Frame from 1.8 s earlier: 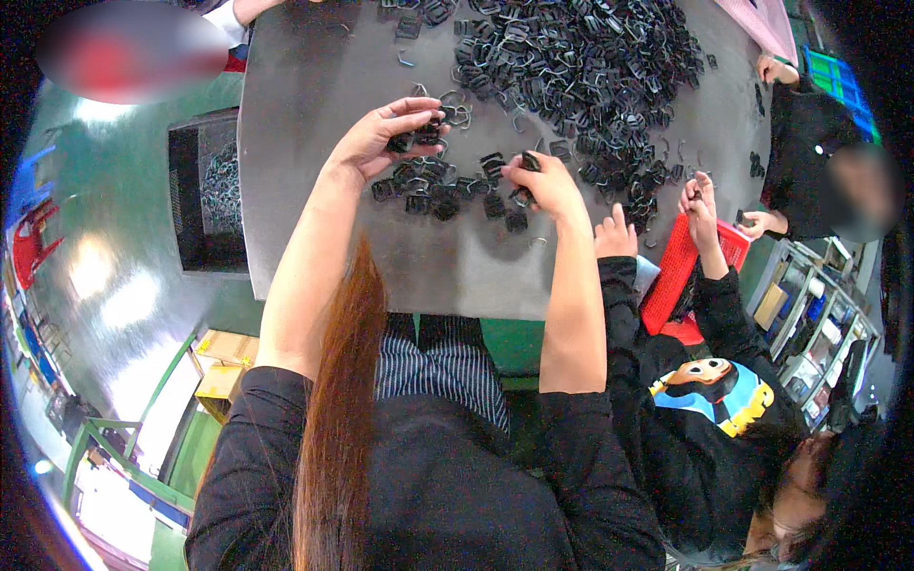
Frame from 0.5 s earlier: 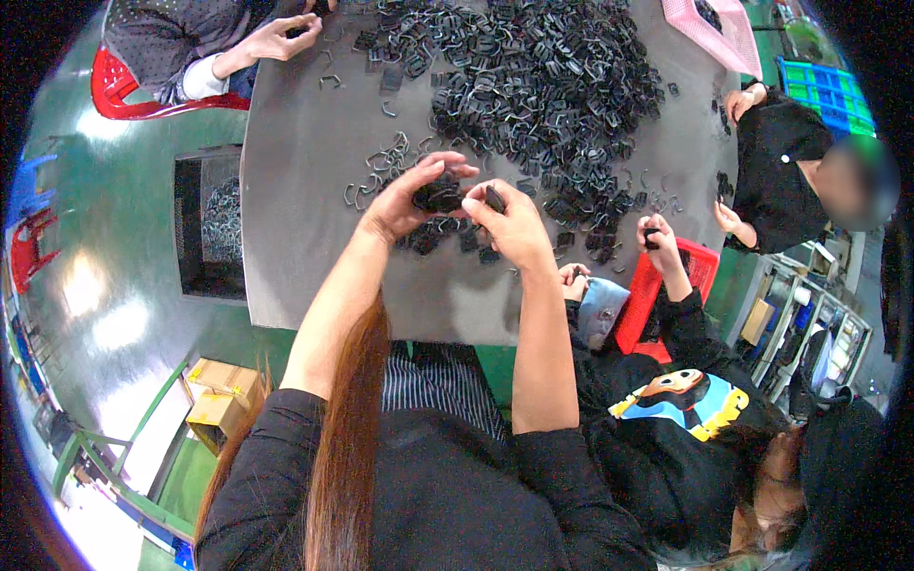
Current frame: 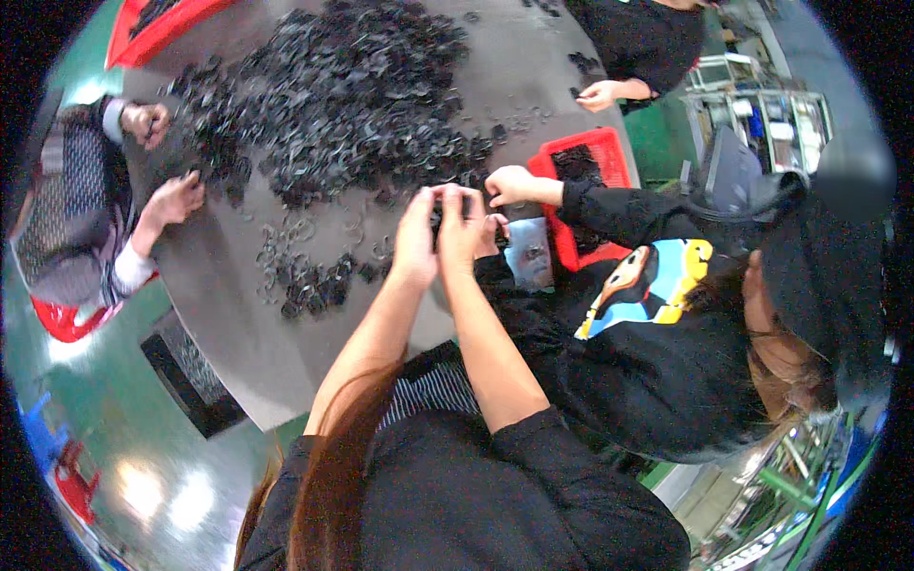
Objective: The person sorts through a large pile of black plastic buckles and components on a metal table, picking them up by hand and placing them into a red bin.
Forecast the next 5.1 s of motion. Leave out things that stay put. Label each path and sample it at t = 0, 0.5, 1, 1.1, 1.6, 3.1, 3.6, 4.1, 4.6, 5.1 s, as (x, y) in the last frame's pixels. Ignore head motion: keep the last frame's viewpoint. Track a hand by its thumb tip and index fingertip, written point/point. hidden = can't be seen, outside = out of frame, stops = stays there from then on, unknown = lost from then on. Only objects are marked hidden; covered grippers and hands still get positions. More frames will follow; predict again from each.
handful of black buckles: hidden hidden hidden hidden hidden (247, 286) (251, 268) (267, 277) (230, 309) (229, 340)
handful of black buckles: hidden hidden (375, 254) (375, 254) (350, 234) (371, 271) (317, 264) (362, 266) (285, 260) (312, 274)
left hand: (421, 190)/(440, 188) (631, 153)/(596, 134) (295, 292)/(275, 273) (300, 296)/(274, 274) (264, 264)/(263, 255) (239, 269)/(249, 271) (258, 260)/(254, 260) (271, 272)/(259, 276) (245, 295)/(238, 294) (226, 321)/(231, 316)
right hand: (443, 188)/(444, 192) (609, 147)/(604, 148) (381, 272)/(402, 230) (362, 278)/(379, 234) (337, 249)/(346, 225) (364, 280)/(376, 263) (315, 267)/(320, 255) (351, 258)/(351, 255) (288, 268)/(286, 249) (290, 277)/(302, 276)

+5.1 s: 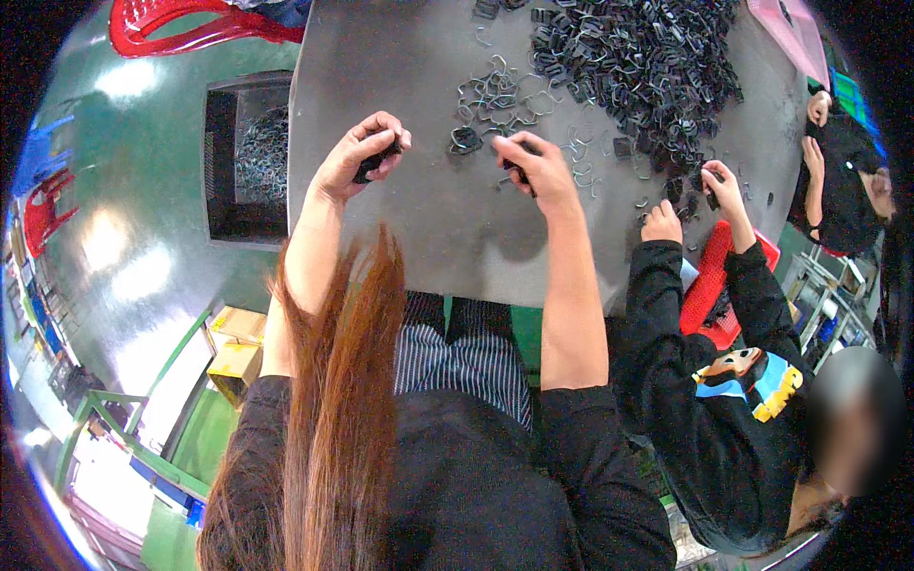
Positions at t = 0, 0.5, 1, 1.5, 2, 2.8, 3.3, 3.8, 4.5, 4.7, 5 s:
handful of black buckles: (376, 157) (382, 154) (471, 141) (515, 149) (703, 235) hidden hidden hidden hidden hidden hidden
handful of black buckles: (517, 161) (527, 153) (548, 153) (573, 159) hidden hidden hidden hidden hidden hidden hidden
small pile of metal hooks: (496, 103) (496, 103) (496, 103) (496, 103) (496, 103) (504, 125) (488, 151) (434, 106) hidden hidden hidden
clump of buckles and hooks: hidden hidden hidden hidden hidden hidden hidden hidden hidden (552, 69) (574, 72)
left hand: (391, 134)/(398, 134) (360, 121)/(380, 120) (452, 105)/(475, 105) (510, 112)/(530, 115) (722, 214)/(725, 228) (496, 95)/(498, 62) (463, 219)/(438, 149) (468, 122)/(473, 88) (353, 119)/(362, 95) (522, 81)/(529, 50) (568, 73)/(564, 43)
right hand: (497, 146)/(502, 155) (497, 153)/(505, 153) (529, 152)/(540, 151) (551, 133)/(561, 137) (725, 230)/(724, 230) (553, 154)/(586, 140) (558, 210)/(584, 190) (557, 205)/(577, 188) (569, 190)/(602, 170) (587, 159)/(638, 151) (555, 98)/(592, 61)

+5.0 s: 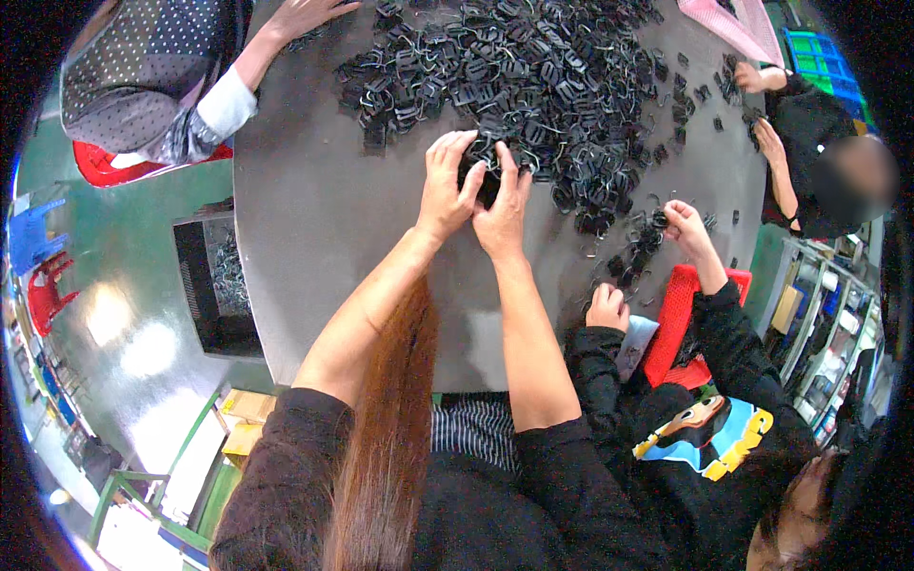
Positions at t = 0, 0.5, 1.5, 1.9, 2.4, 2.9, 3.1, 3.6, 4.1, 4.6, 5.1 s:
clump of buckles and hooks: (483, 168) (447, 246) (400, 271) stops
handful of black buckles: hidden hidden hidden (375, 195) (333, 231) (299, 284) (350, 245) (321, 269) (333, 234) (343, 266) (358, 252)
handful of black buckles: hidden (525, 250) (466, 205) (411, 159) (494, 209) (456, 216) (426, 215) (468, 183) (471, 195) (462, 229) (450, 241)
left hand: (479, 169)/(471, 136) (386, 190)/(393, 198) (360, 238)/(367, 222) (381, 200)/(358, 190) (360, 222)/(343, 224) (306, 260)/(313, 256) (356, 244)/(339, 243) (321, 251)/(332, 245) (354, 223)/(348, 218) (365, 263)/(360, 258) (368, 252)/(352, 249)
right hand: (474, 194)/(502, 148) (519, 258)/(524, 236) (468, 204)/(465, 192) (412, 157)/(421, 147) (491, 189)/(487, 181) (444, 203)/(449, 198) (423, 224)/(435, 210) (445, 179)/(454, 168) (449, 198)/(460, 196) (452, 216)/(455, 209) (438, 243)/(452, 240)

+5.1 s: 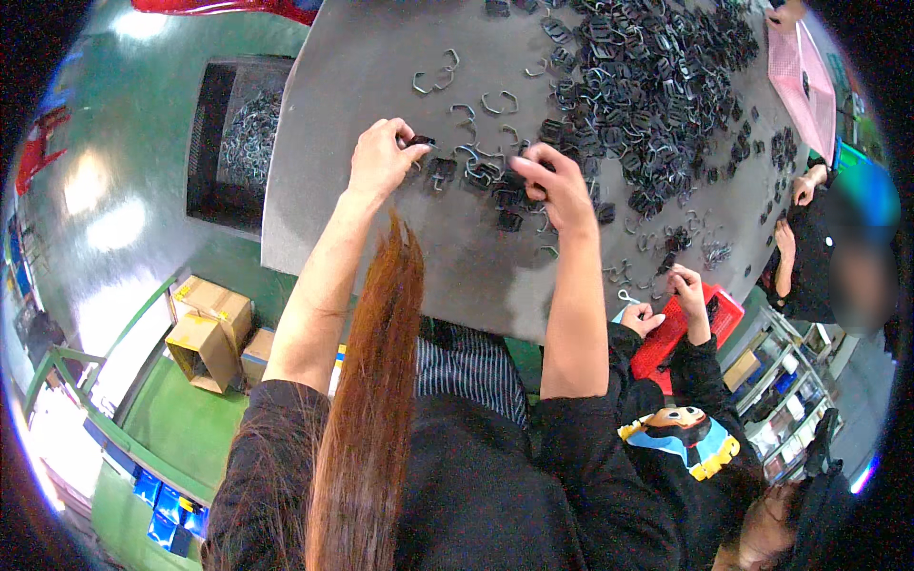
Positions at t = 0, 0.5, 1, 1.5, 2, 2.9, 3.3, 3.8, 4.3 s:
handful of black buckles: (416, 143) (365, 143) (471, 124) (499, 107) (544, 115) (492, 140) (544, 143) (527, 132) (678, 319)
handful of black buckles: (528, 166) (474, 178) (587, 178) (576, 141) (588, 201) (554, 190) (612, 230) (592, 161) (680, 345)
left hand: (428, 147)/(409, 139) (384, 126)/(400, 114) (492, 117)/(489, 123) (516, 109)/(508, 112) (546, 123)/(540, 105) (502, 151)/(494, 145) (559, 147)/(545, 129) (558, 123)/(559, 118) (694, 332)/(684, 318)
right hand: (518, 162)/(529, 166) (467, 188)/(477, 183) (570, 171)/(582, 173) (567, 149)/(588, 139) (583, 176)/(583, 172) (534, 190)/(553, 187) (622, 214)/(614, 202) (585, 159)/(593, 159) (685, 327)/(683, 331)

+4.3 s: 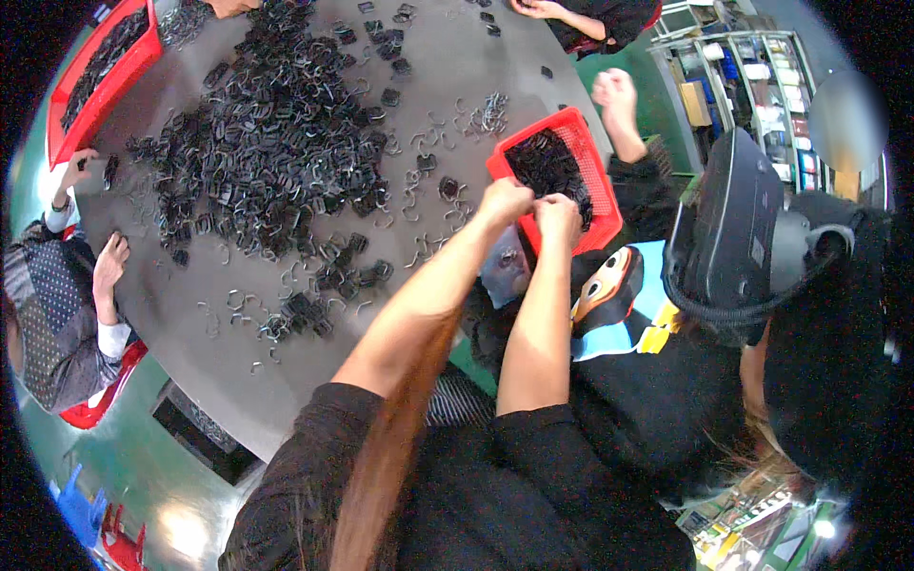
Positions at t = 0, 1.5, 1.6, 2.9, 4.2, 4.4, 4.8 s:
few black buckles: hidden (280, 244) (339, 273) hidden hidden hidden hidden
few black buckles: hidden (242, 268) (241, 265) (236, 308) (328, 290) (334, 287) (333, 283)
few black buckles: hidden hidden hidden hidden (363, 263) (378, 259) (410, 274)
left hand: (538, 190)/(525, 188) (234, 307)/(234, 310) (244, 259)/(227, 268) (222, 288)/(227, 286) (333, 291)/(315, 280) (343, 290)/(327, 281) (342, 270)/(337, 266)
right hand: (531, 195)/(540, 195) (287, 257)/(291, 243) (319, 268)/(324, 256) (422, 198)/(412, 189) (365, 263)/(375, 257) (379, 259)/(386, 259) (407, 264)/(406, 262)

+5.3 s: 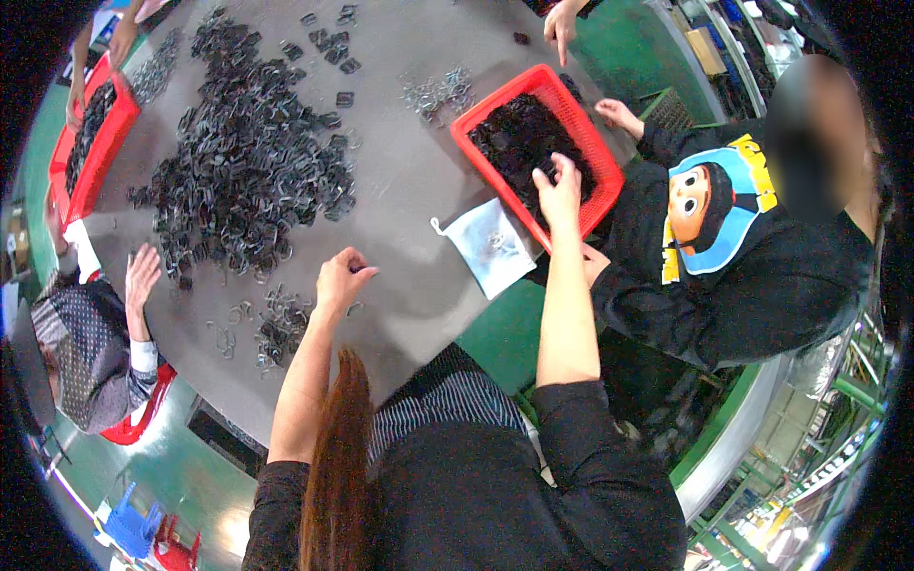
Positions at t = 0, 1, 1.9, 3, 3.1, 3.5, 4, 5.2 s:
clump of buckles and hooks: (283, 325) (288, 335) (273, 345) stops
handful of black buckles: hidden (318, 327) (351, 294) (319, 332) (322, 333) (313, 354) (459, 292) (545, 166)
handful of black buckles: hidden (274, 336) (276, 359) (286, 362) (279, 364) (258, 373) (268, 410) hidden
left hand: (379, 269)/(365, 263) (281, 334)/(261, 332) (276, 356)/(278, 351) (282, 355)/(274, 356) (278, 362)/(274, 362) (263, 370)/(254, 369) (272, 402)/(272, 409) (347, 238)/(338, 234)
right hand: (537, 175)/(557, 156) (321, 330)/(324, 314) (347, 292)/(345, 286) (321, 337)/(322, 321) (319, 345)/(320, 333) (319, 362)/(318, 343) (452, 302)/(456, 294) (530, 167)/(532, 150)

